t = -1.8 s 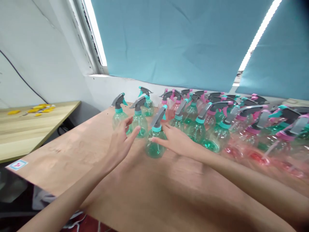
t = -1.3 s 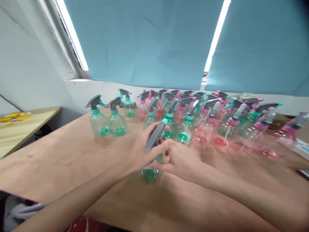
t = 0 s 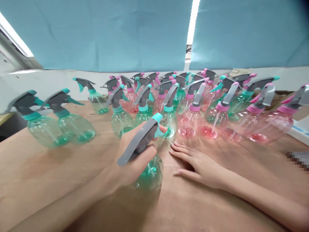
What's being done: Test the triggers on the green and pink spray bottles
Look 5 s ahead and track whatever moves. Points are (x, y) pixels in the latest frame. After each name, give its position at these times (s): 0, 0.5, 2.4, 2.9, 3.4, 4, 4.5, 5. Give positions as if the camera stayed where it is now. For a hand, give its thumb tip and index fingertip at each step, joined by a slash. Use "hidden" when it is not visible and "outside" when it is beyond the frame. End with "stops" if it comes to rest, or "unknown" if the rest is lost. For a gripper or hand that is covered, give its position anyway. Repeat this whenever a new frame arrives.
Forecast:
green spray bottle with grey and teal trigger head: (146, 161) (146, 158) (144, 154) stops

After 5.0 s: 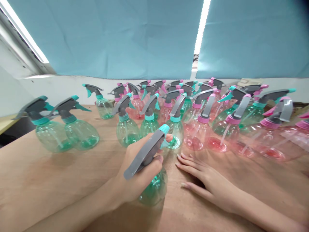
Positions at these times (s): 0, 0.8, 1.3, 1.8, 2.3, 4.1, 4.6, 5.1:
left hand: (160, 160)/(169, 152) (161, 157)/(172, 141) unknown

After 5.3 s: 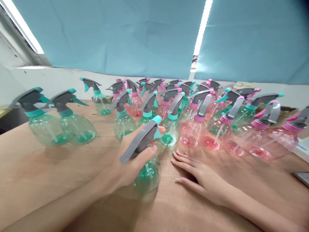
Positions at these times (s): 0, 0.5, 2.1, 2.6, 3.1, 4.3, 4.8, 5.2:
green spray bottle with grey and teal trigger head: (144, 159) (145, 160) hidden (145, 160) (146, 161) (88, 144) (94, 130) (99, 126)

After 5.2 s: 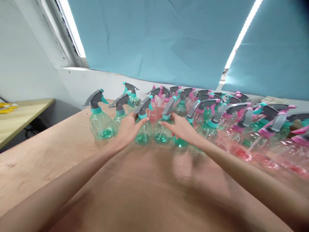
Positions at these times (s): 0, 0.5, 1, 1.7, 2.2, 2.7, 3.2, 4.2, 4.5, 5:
green spray bottle with grey and teal trigger head: (165, 122) (165, 127) (168, 159) (228, 179) (230, 173) (222, 164) (215, 157) stops
left hand: (148, 117)/(145, 117) (146, 123)/(139, 113) (186, 164)/(177, 135) (252, 170)/(245, 159) (241, 164)/(246, 161) unknown
right hand: (161, 123)/(166, 119) (162, 128)/(167, 123) (168, 169)/(167, 151) (229, 204)/(210, 164) (232, 204)/(214, 165) (231, 197)/(216, 166) (230, 188)/(216, 167) (231, 186)/(216, 166) stops

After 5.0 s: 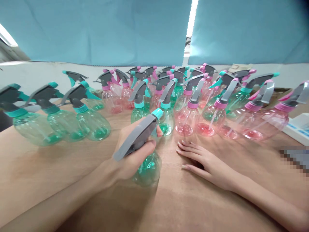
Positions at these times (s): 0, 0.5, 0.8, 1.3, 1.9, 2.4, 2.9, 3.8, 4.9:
left hand: (154, 141)/(159, 138) (157, 137)/(162, 124) (157, 136)/(162, 124) (157, 136)/(163, 122) (154, 141)/(162, 131) (152, 143)/(157, 138) (155, 141)/(163, 126) stops

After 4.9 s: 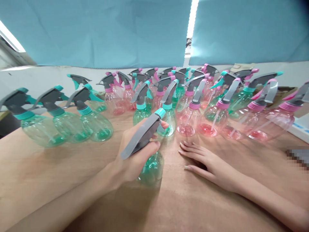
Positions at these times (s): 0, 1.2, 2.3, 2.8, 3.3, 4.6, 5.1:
green spray bottle with grey and teal trigger head: (148, 151) (147, 149) (147, 148) (148, 148) (149, 148) (105, 141) (115, 124)

